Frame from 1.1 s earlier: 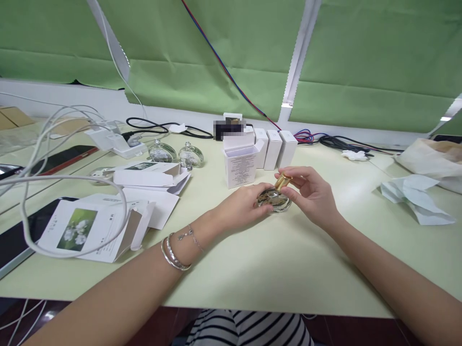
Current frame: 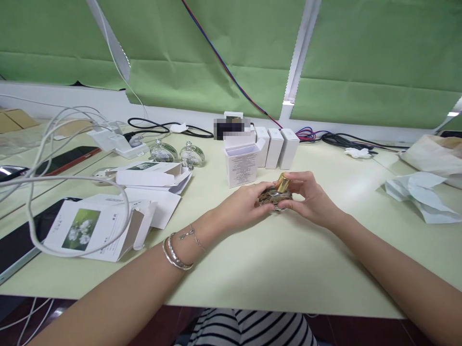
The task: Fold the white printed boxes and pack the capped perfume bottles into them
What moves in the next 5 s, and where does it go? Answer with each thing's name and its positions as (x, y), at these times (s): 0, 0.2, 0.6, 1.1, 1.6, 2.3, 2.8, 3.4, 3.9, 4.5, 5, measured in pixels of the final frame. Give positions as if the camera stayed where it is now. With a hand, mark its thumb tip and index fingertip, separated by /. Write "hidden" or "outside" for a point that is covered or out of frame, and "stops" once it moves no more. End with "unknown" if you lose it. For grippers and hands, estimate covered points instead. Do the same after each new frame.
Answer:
glass perfume bottle with gold cap: (276, 194) (276, 194) (276, 194) (276, 194) (279, 196) (306, 188) (310, 188) (315, 171) (308, 171) (302, 172) (287, 183)
white box with printed text: (241, 162) (241, 162) (241, 162) (241, 162) (256, 167) (281, 179) (283, 182) (286, 185) (284, 188) (281, 188) (285, 190)
left hand: (274, 207)/(283, 190) (273, 207)/(283, 191) (274, 207)/(283, 192) (263, 182)/(255, 154) (251, 178)/(232, 147) (266, 193)/(273, 165) (271, 200)/(277, 170) (272, 199)/(274, 184) (272, 200)/(275, 177) (272, 201)/(273, 173) (272, 204)/(279, 165)
right hand: (281, 203)/(285, 180) (280, 203)/(283, 180) (280, 202)/(282, 182) (275, 204)/(283, 166) (285, 197)/(278, 192) (307, 193)/(312, 171) (310, 193)/(321, 174) (320, 179)/(325, 162) (318, 179)/(317, 163) (309, 183)/(337, 155) (295, 191)/(292, 179)

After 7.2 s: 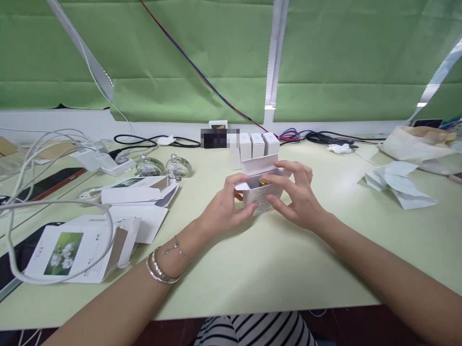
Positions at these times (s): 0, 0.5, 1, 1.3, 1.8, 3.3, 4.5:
white box with printed text: (261, 192) (259, 192) (259, 191) (258, 192) (258, 193) (256, 194) (288, 157)
left hand: (255, 205)/(251, 180) (254, 201)/(240, 171) (251, 196)/(235, 177) (251, 197)/(243, 178) (252, 198)/(248, 177) (244, 189)/(243, 177) (245, 207)/(250, 193)
right hand: (269, 194)/(263, 179) (277, 182)/(288, 167) (274, 183)/(281, 174) (274, 183)/(276, 176) (275, 187)/(282, 187) (283, 182)/(277, 182) (282, 160)/(293, 154)

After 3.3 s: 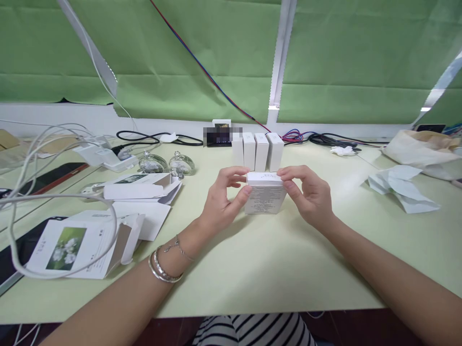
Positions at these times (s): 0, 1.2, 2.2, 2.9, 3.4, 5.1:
white box with printed text: (265, 193) (293, 157) (299, 152) stops
closed white perfume box: (238, 150) (238, 150) (234, 145) (246, 145) (255, 147) (256, 148)
closed white perfume box: (249, 151) (249, 151) (245, 146) (257, 147) (265, 148) (267, 150)
closed white perfume box: (261, 152) (261, 152) (258, 147) (269, 150) (279, 150) (279, 151)
closed white perfume box: (275, 152) (275, 152) (272, 149) (279, 151) (288, 151) (289, 151)
white box with flower picture: (138, 185) (138, 185) (138, 185) (138, 185) (138, 185) (174, 180)
left hand: (249, 188)/(248, 176) (248, 207)/(253, 193) (247, 202)/(252, 192) (241, 197)/(245, 188) (241, 198)/(246, 189) unknown
right hand: (288, 182)/(283, 182) (286, 161)/(297, 155) (250, 168)/(230, 157) (239, 160)/(239, 152) (248, 160)/(249, 152) (202, 183)/(207, 189)

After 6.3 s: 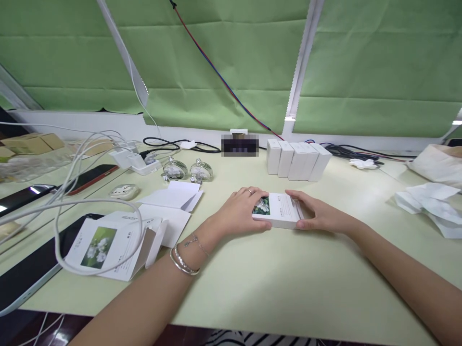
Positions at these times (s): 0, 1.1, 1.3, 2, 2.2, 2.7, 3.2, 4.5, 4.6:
white box with flower picture: (276, 209) (277, 209) (276, 208) (275, 208) (274, 208) (273, 209) (279, 211) (317, 207) (318, 207)
left hand: (269, 226)/(269, 197) (269, 224)/(268, 196) (270, 224)/(269, 197) (271, 224)/(270, 197) (270, 224)/(269, 197) (270, 225)/(269, 197) (275, 227)/(274, 196) (228, 198)/(218, 196) (227, 198)/(219, 199)
right hand: (294, 224)/(286, 193) (304, 227)/(291, 197) (299, 227)/(289, 194) (297, 220)/(289, 194) (296, 223)/(288, 196) (293, 206)/(292, 195) (292, 226)/(279, 197) (304, 203)/(301, 197) (304, 204)/(301, 197)

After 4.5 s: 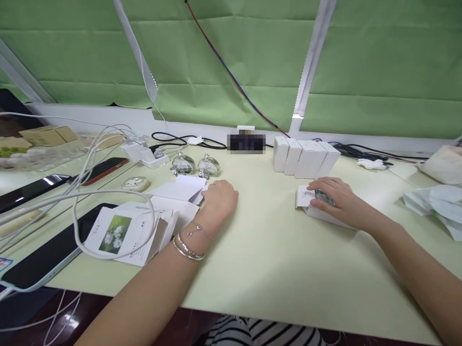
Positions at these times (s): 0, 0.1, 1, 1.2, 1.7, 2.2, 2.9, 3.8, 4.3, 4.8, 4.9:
white box with flower picture: (323, 204) (324, 204) (327, 203) (328, 202) (338, 202) (353, 206) stops
plain white cardboard insert: (182, 189) (182, 189) (205, 193) (225, 196) (221, 193) (244, 202) (289, 211) (284, 212) (291, 206) (276, 230) (278, 216)
left hand: (235, 192)/(225, 191) (234, 193)/(225, 193) (251, 201)/(244, 201) (284, 220)/(284, 203) (271, 196)/(257, 189) (277, 181)/(275, 180) (284, 229)/(275, 194) (279, 227)/(271, 190) (285, 218)/(277, 201) (266, 186)/(263, 192) (265, 189)/(264, 194)
right hand: (311, 200)/(307, 194) (311, 200)/(307, 194) (311, 198)/(307, 194) (307, 203)/(301, 197) (299, 212)/(291, 207) (276, 237)/(260, 226) (291, 216)/(288, 193) (292, 231)/(285, 195) (315, 197)/(301, 187) (287, 257)/(271, 217) (288, 237)/(276, 209)

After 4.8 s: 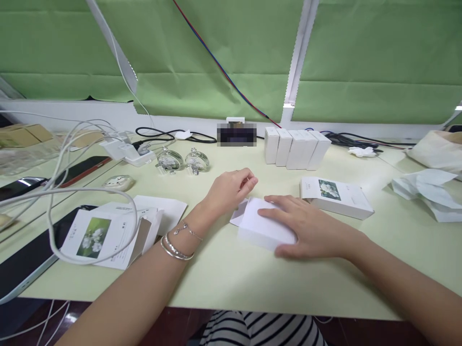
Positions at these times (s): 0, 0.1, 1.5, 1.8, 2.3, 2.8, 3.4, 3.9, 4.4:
plain white cardboard insert: (264, 224) (267, 209) (278, 195) (277, 195) (274, 200) stops
left hand: (254, 179)/(252, 186) (253, 183)/(253, 187) (256, 199)/(261, 195) (257, 200)/(261, 196) (264, 219)/(264, 183) (262, 220)/(263, 186) stops
right hand: (276, 249)/(261, 211) (277, 229)/(266, 202) (286, 210)/(282, 195) (287, 211)/(282, 195) (287, 219)/(279, 190) (295, 217)/(284, 190) (296, 211)/(283, 191) (295, 210)/(284, 194) (294, 213)/(286, 197)

